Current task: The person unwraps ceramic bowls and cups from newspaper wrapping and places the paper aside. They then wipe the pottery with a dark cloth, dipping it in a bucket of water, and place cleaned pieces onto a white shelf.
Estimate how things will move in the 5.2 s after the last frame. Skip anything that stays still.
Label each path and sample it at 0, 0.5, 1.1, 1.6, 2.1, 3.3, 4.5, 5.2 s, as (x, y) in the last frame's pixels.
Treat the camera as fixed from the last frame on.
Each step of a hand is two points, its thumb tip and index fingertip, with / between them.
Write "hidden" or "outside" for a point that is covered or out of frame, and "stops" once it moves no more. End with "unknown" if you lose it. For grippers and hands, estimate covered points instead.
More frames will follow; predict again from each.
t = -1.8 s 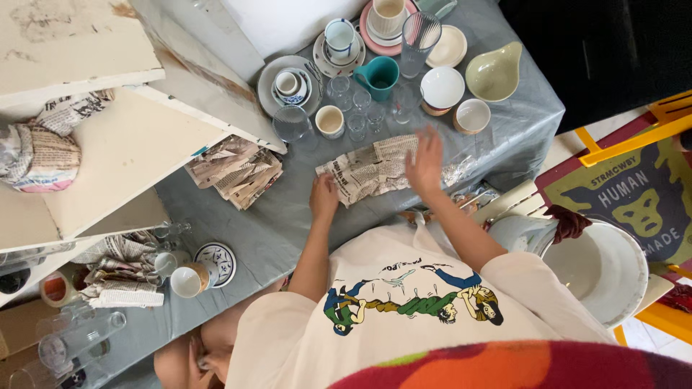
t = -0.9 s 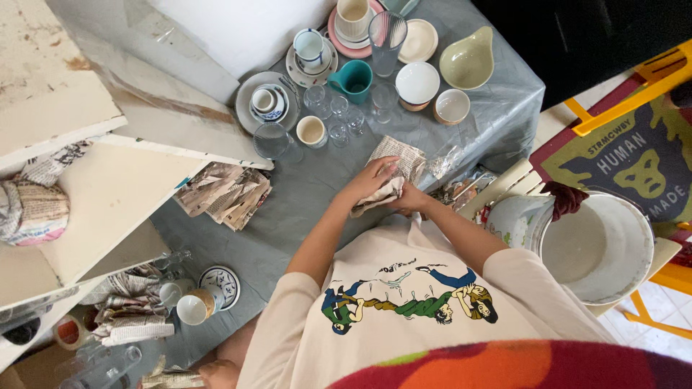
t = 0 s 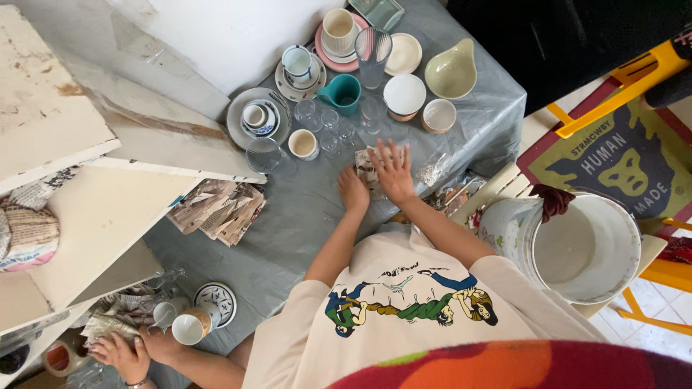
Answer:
folded newspaper sheet: (376, 173) (367, 185) (263, 263) (131, 273) (110, 256) (87, 290) hidden hidden
newspaper sheet with pink picture: (27, 229) (27, 229) (27, 229) (27, 229) (27, 229) (27, 229) (137, 275) (380, 184)
left hand: (366, 165)/(350, 156) (355, 177)/(349, 171) (201, 244)/(193, 231) outside outside (64, 284)/(59, 268) (113, 284)/(128, 264) (361, 179)/(367, 159)
right hand: (377, 166)/(366, 141) (361, 183)/(381, 144) (266, 253)/(260, 240) (157, 234)/(154, 224) (116, 201)/(110, 193) (72, 262)/(65, 264) (139, 273)/(135, 253) (375, 198)/(390, 173)

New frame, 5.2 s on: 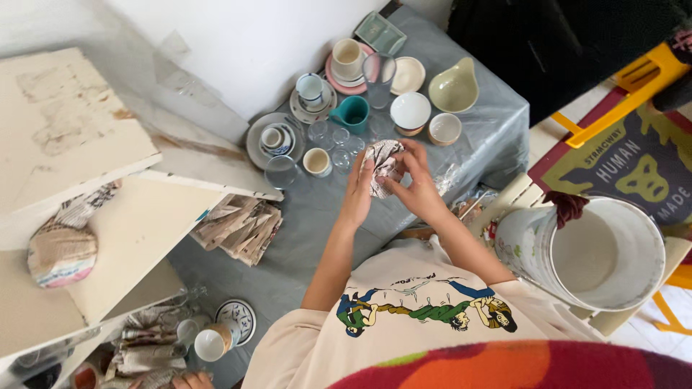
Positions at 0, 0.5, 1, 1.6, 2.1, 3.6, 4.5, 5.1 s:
newspaper sheet with pink picture: (384, 168) (449, 142) (432, 141) (424, 141) (418, 126) (370, 136) (371, 139) (378, 132)
blue and white patterned dish: hidden hidden hidden hidden (414, 145) (462, 107) (424, 86) (417, 94)
left hand: (366, 163)/(372, 147) (411, 129)/(418, 122) (424, 137)/(415, 122) (372, 125)/(382, 125) (369, 126)/(376, 126) (325, 142)/(336, 136) (326, 147)/(336, 141) (329, 141)/(340, 134)
right hand: (380, 179)/(392, 156) (488, 175)/(496, 172) (443, 157)/(447, 131) (458, 115)/(492, 102) (422, 147)/(414, 144) (446, 121)/(454, 130) (433, 84)/(439, 68) (433, 71)/(451, 54)

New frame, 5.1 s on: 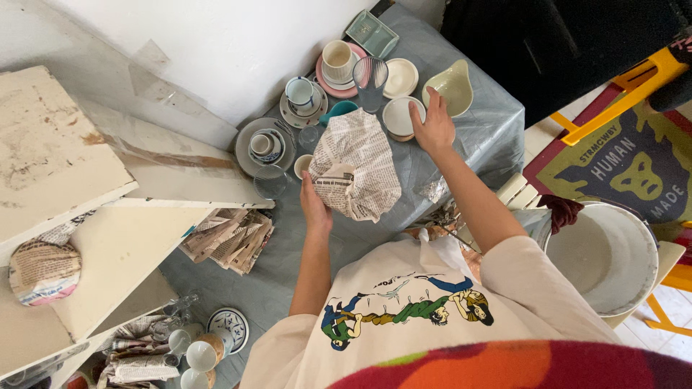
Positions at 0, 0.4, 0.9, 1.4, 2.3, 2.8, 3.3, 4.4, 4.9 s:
newspaper sheet with pink picture: (355, 165) (375, 151) (373, 169) (376, 166) (388, 191) (368, 194) (376, 175) (365, 202) (332, 216)
left hand: (304, 176)/(316, 166) (369, 192)/(309, 158) (317, 155)/(320, 150) (324, 170)/(316, 150) (305, 174)/(328, 162) (309, 183)/(333, 188) (307, 151)/(303, 119) (312, 193)/(302, 171) (316, 219)/(313, 212)
right hand: (411, 103)/(429, 85) (392, 144)/(392, 133) (411, 176)/(454, 132) (422, 144)/(420, 135) (449, 160)/(438, 144) (433, 175)/(422, 141) (388, 169)/(387, 169) (384, 197)/(383, 187) (344, 219)/(342, 211)

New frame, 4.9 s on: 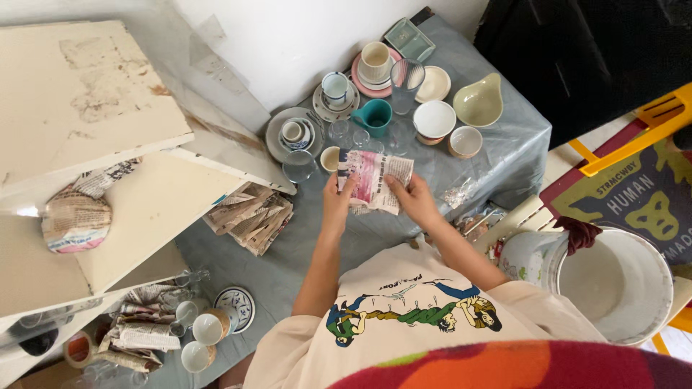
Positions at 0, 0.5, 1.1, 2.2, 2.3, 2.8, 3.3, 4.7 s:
newspaper sheet with pink picture: (374, 179) (336, 200) (209, 244) (181, 229) (179, 229) (194, 229) (184, 237) (206, 256)
newspaper sheet with red print: (77, 221) (77, 221) (77, 221) (77, 221) (77, 221) (77, 221) (77, 221) (163, 228)
left hand: (358, 180)/(355, 174) (281, 212)/(281, 206) (189, 239)/(186, 226) (197, 184)/(193, 179) (195, 181)/(190, 176) (140, 200)/(155, 194) (158, 229)/(157, 222) (155, 272)/(97, 273)
right hand: (387, 182)/(384, 176) (346, 192)/(351, 182) (228, 248)/(219, 233) (201, 228)/(190, 206) (195, 226)/(183, 206) (188, 217)/(182, 197) (183, 246)/(165, 226) (184, 252)/(179, 253)

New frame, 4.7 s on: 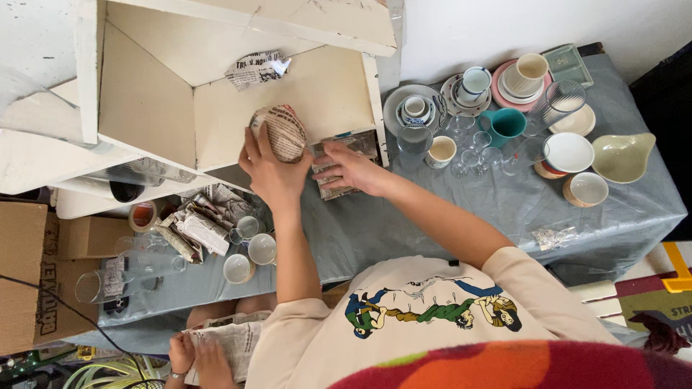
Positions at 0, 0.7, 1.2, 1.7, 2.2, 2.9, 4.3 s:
newspaper sheet with red print: (279, 133) (421, 167) (551, 185) (622, 196) (625, 182) (601, 182) (551, 167)
left hand: (304, 152)/(264, 125) (455, 198)/(426, 160) (589, 164)/(597, 158) outside outside (622, 161)/(623, 162) (547, 112)/(550, 110)
right hand: (331, 149)/(318, 150) (456, 183)/(473, 157) (662, 196)/(655, 174) outside outside outside (686, 196)/(691, 177)

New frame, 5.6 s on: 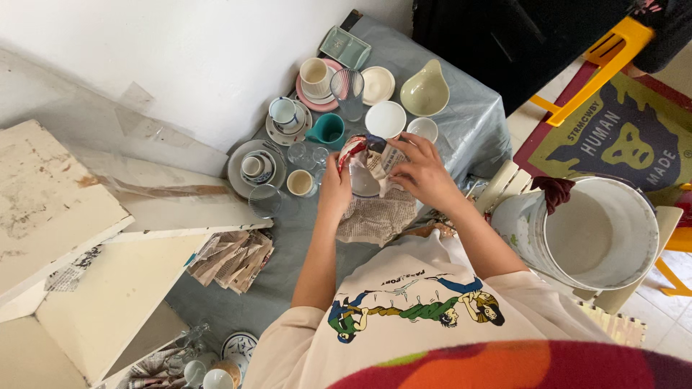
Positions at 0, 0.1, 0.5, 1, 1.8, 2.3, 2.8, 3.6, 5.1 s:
newspaper sheet with red print: (373, 194) (374, 195) (397, 187) (403, 165) (298, 144) (267, 139) (285, 142) (300, 138) (386, 184)
white bowl with blue rim: (365, 179) (365, 177) (376, 185) (382, 183) (434, 139) (401, 174) (391, 168) (391, 166) hidden
left hand: (345, 162)/(341, 155) (340, 165)/(337, 156) (352, 171)/(353, 167) (354, 174)/(352, 166) (243, 165)/(243, 158) (237, 180)/(240, 173) (248, 181)/(249, 170) (262, 175)/(266, 168) (310, 170)/(317, 149)
right hand: (396, 183)/(395, 173) (409, 162)/(411, 155) (450, 121)/(449, 118) (395, 175)/(400, 156) (456, 140)/(458, 133) (417, 176)/(419, 164) (407, 152)/(418, 149) (404, 160)/(405, 154) (436, 134)/(433, 137)

